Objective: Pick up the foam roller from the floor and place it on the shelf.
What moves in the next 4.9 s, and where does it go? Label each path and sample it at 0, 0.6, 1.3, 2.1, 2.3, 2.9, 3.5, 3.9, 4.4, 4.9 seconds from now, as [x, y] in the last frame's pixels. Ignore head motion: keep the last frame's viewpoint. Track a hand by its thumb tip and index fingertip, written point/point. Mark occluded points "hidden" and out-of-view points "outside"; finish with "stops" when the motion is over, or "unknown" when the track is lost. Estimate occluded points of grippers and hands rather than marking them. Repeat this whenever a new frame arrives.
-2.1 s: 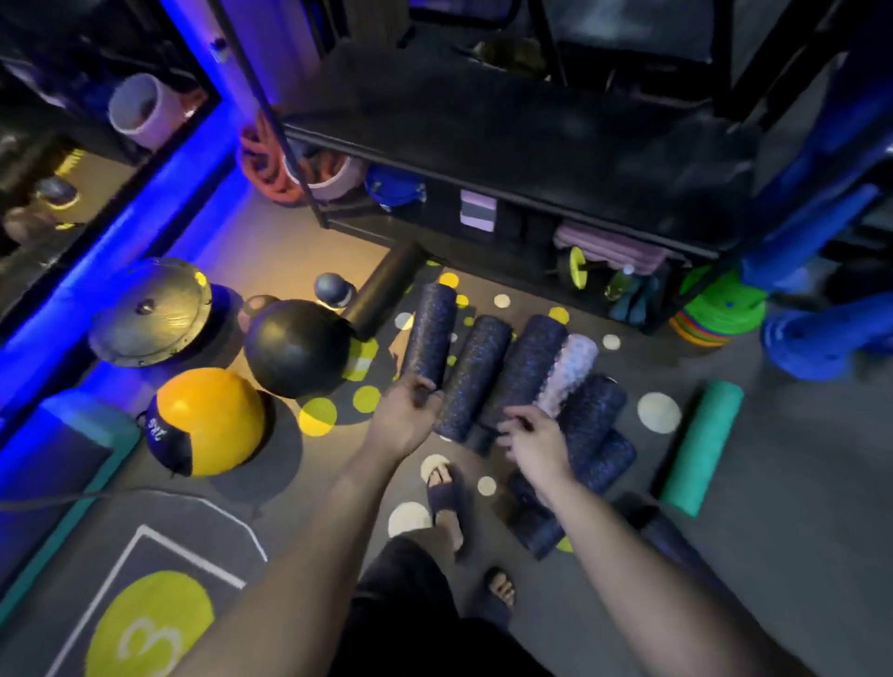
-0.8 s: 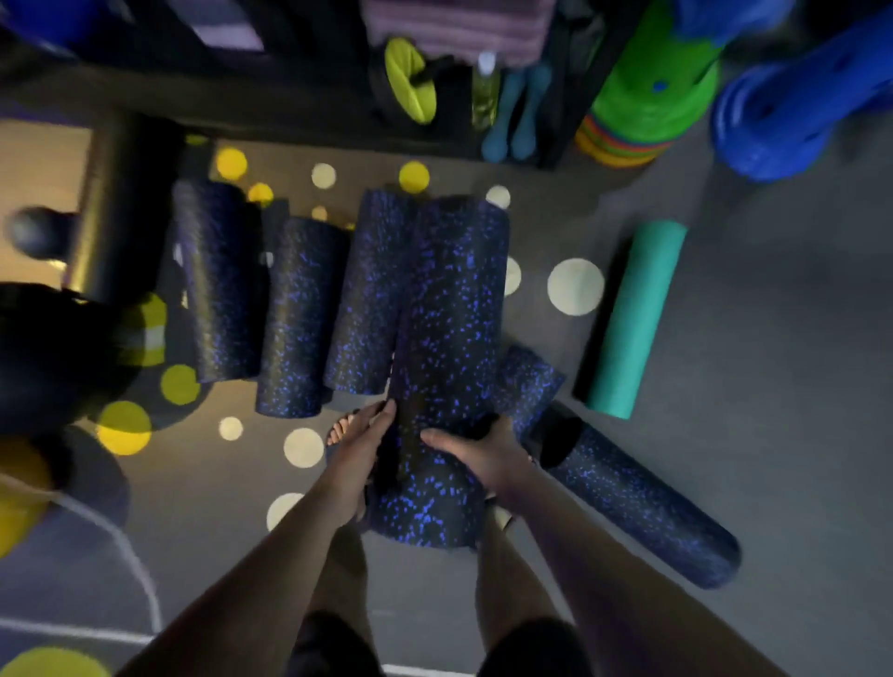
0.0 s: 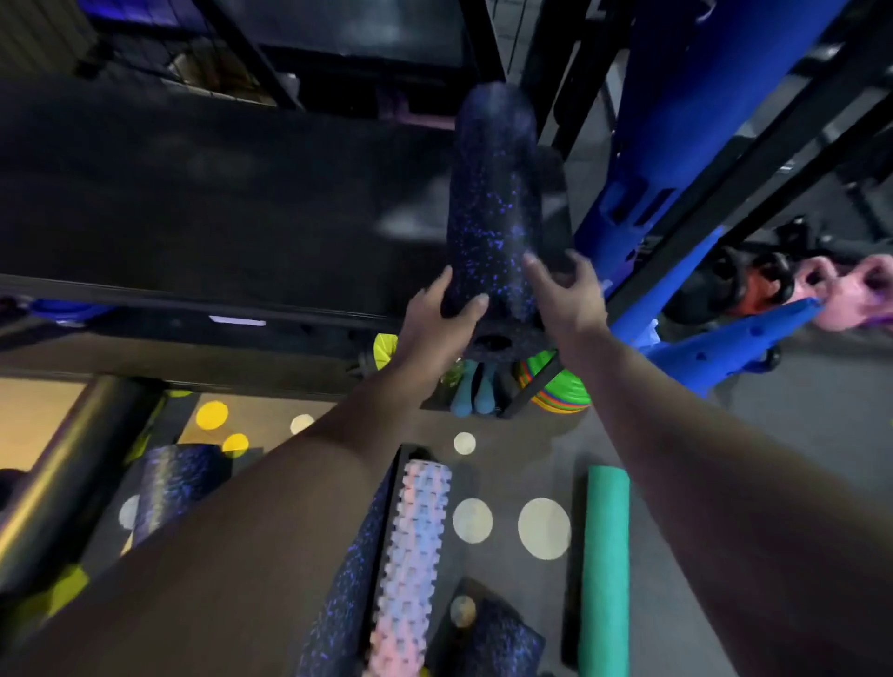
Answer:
black foam roller with blue speckles: [495, 216] [554, 233] stops
pink and lilac knobbly foam roller: [410, 565] [410, 565] [422, 555] outside outside hidden hidden outside hidden hidden
left hand: [489, 297]/[456, 268] [440, 436]/[432, 396] [364, 625]/[306, 593] outside outside unknown
right hand: [519, 256]/[558, 255] [562, 416]/[559, 425] [388, 626]/[425, 616] outside outside unknown

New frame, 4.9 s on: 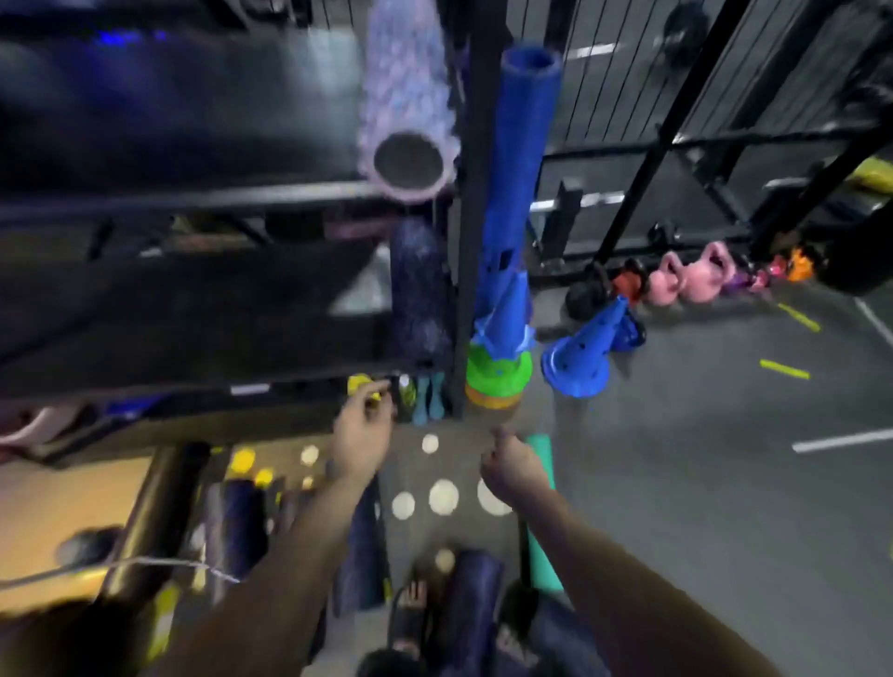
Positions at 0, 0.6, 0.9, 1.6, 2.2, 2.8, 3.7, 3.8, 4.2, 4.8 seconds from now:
black foam roller with blue speckles: [467, 611] [467, 611] [448, 622] [332, 481] [362, 303] [270, 324] stops
black foam roller with blue speckles: [360, 551] [360, 551] [360, 551] [360, 551] [360, 551] [360, 551] [356, 535] [346, 548] [250, 465] [335, 314]
left hand: [386, 404]/[392, 391] [402, 614]/[418, 626] [426, 600]/[438, 615] [298, 461]/[282, 456] [344, 316]/[337, 320] [320, 431]/[313, 424] [327, 560]/[338, 577] [311, 566]/[319, 586] [176, 492]/[200, 517] [235, 324]/[246, 329]
right hand: [490, 459]/[491, 434] [459, 637]/[483, 640] [442, 632]/[461, 638] [326, 423]/[340, 438] [347, 298]/[365, 294] [341, 370]/[333, 361] [331, 564]/[368, 545] [314, 567]/[355, 547] [179, 487]/[246, 446] [265, 274]/[306, 286]

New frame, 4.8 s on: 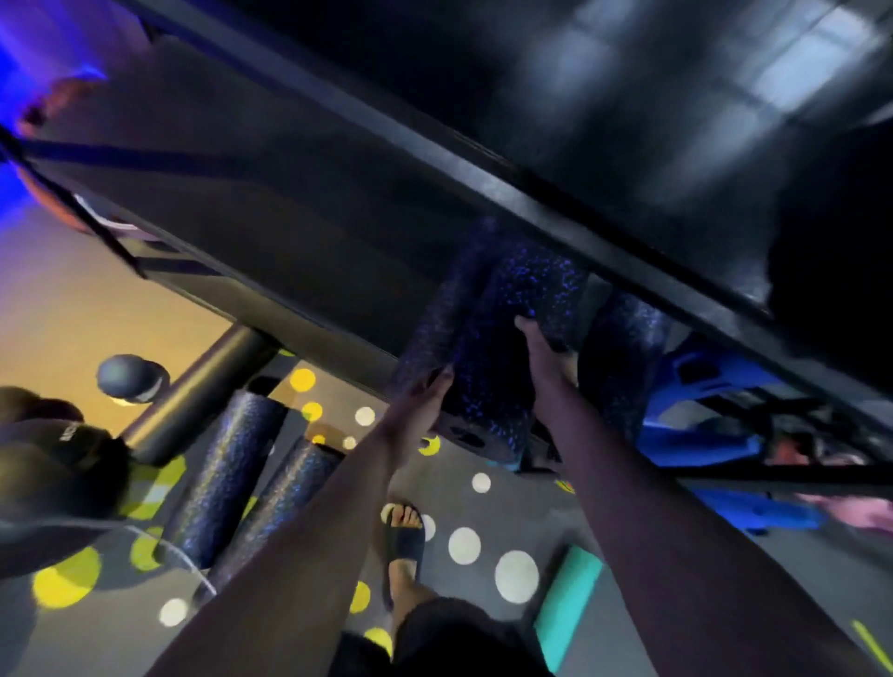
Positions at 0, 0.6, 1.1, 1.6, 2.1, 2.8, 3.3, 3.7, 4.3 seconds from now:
black foam roller with blue speckles: [276, 505] [276, 505] [276, 505] [276, 505] [285, 515] [119, 410] [330, 315] [430, 296] [413, 306]
left hand: [449, 366]/[453, 372] [351, 447]/[361, 440] [76, 592]/[90, 573] [153, 574]/[160, 565] [224, 525]/[224, 538] outside [247, 341]/[268, 335] [387, 299]/[387, 278] [146, 408]/[166, 392]
right hand: [516, 315]/[535, 337] [465, 389]/[463, 372] [208, 529]/[226, 511] [214, 570]/[235, 575] [236, 554]/[260, 549] outside/[135, 427] [291, 332]/[346, 323] [452, 306]/[462, 309] [223, 369]/[226, 343]

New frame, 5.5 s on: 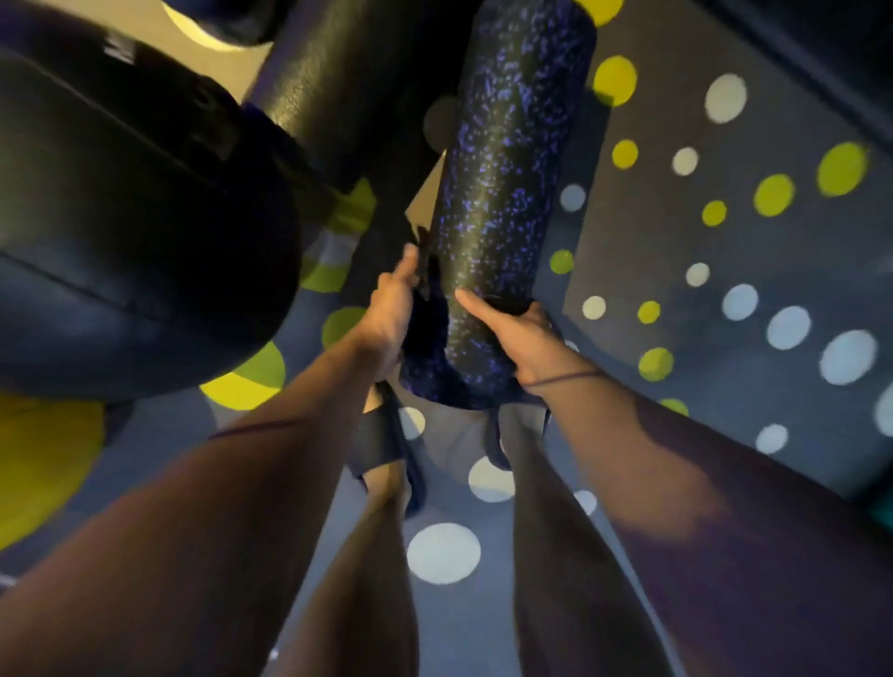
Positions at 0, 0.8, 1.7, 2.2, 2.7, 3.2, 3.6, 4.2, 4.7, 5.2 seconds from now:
plain black foam roller: [349, 77] [349, 77] [349, 77] [349, 77] [349, 77] [349, 77] [349, 77] [501, 120] hidden hidden

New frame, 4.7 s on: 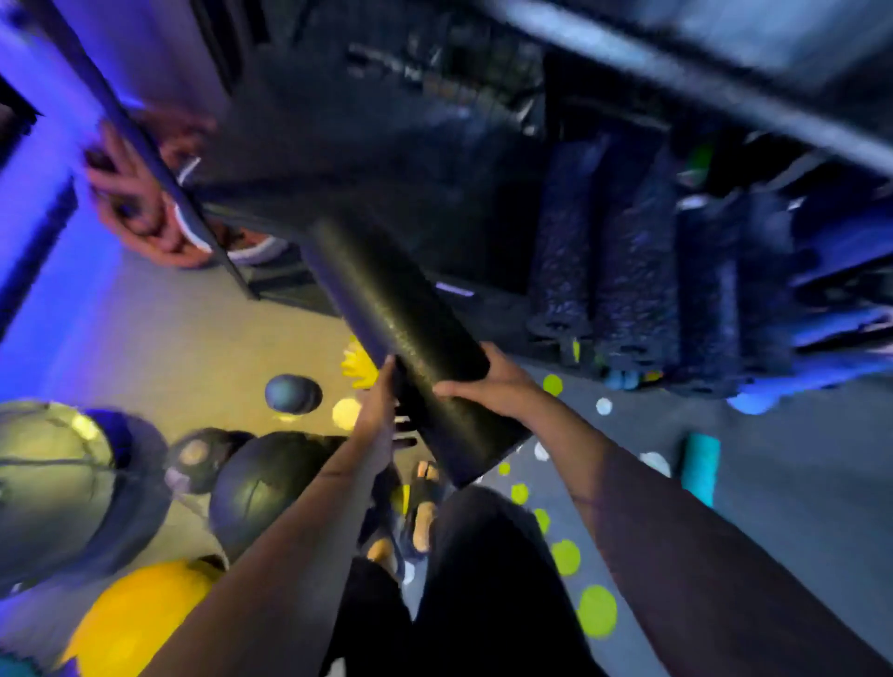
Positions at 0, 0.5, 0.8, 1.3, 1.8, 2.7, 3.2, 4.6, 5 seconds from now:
plain black foam roller: [412, 346] [641, 287] [740, 308] [735, 287] stops
black foam roller with blue speckles: hidden hidden hidden hidden [725, 645] [725, 645] [718, 651] [747, 338] [709, 297]
left hand: [398, 359]/[413, 389] [645, 312]/[625, 331] [781, 327]/[755, 341] [847, 327]/[838, 321] outside outside [712, 599]/[701, 583] outside [868, 391]/[836, 367]
right hand: [433, 389]/[462, 356] [693, 304]/[682, 320] [843, 304]/[796, 328] [845, 329]/[825, 347] outside/[887, 462] outside [724, 634]/[695, 624] outside outside

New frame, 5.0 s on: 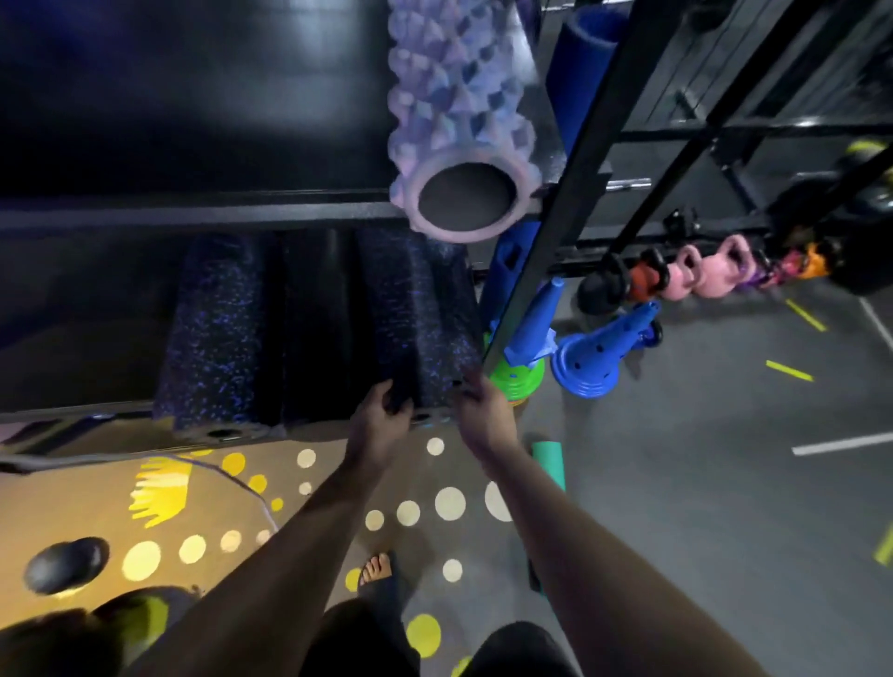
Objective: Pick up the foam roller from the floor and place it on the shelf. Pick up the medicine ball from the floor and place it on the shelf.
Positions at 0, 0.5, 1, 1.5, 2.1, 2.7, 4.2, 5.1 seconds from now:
black foam roller with blue speckles: [412, 321] [344, 285] [344, 285] [344, 285] [344, 285] hidden hidden hidden
teal foam roller: [548, 472] [548, 472] [548, 472] [560, 512] [455, 563] [209, 503] [111, 275] hidden
left hand: [412, 405]/[393, 386] [579, 500]/[572, 501] [557, 545]/[556, 544] [548, 546]/[530, 533] [410, 666]/[376, 626] outside/[19, 631] outside outside
right hand: [450, 392]/[453, 374] [624, 534]/[620, 520] [555, 572]/[578, 564] [577, 585]/[594, 564] outside/[526, 637] outside outside outside

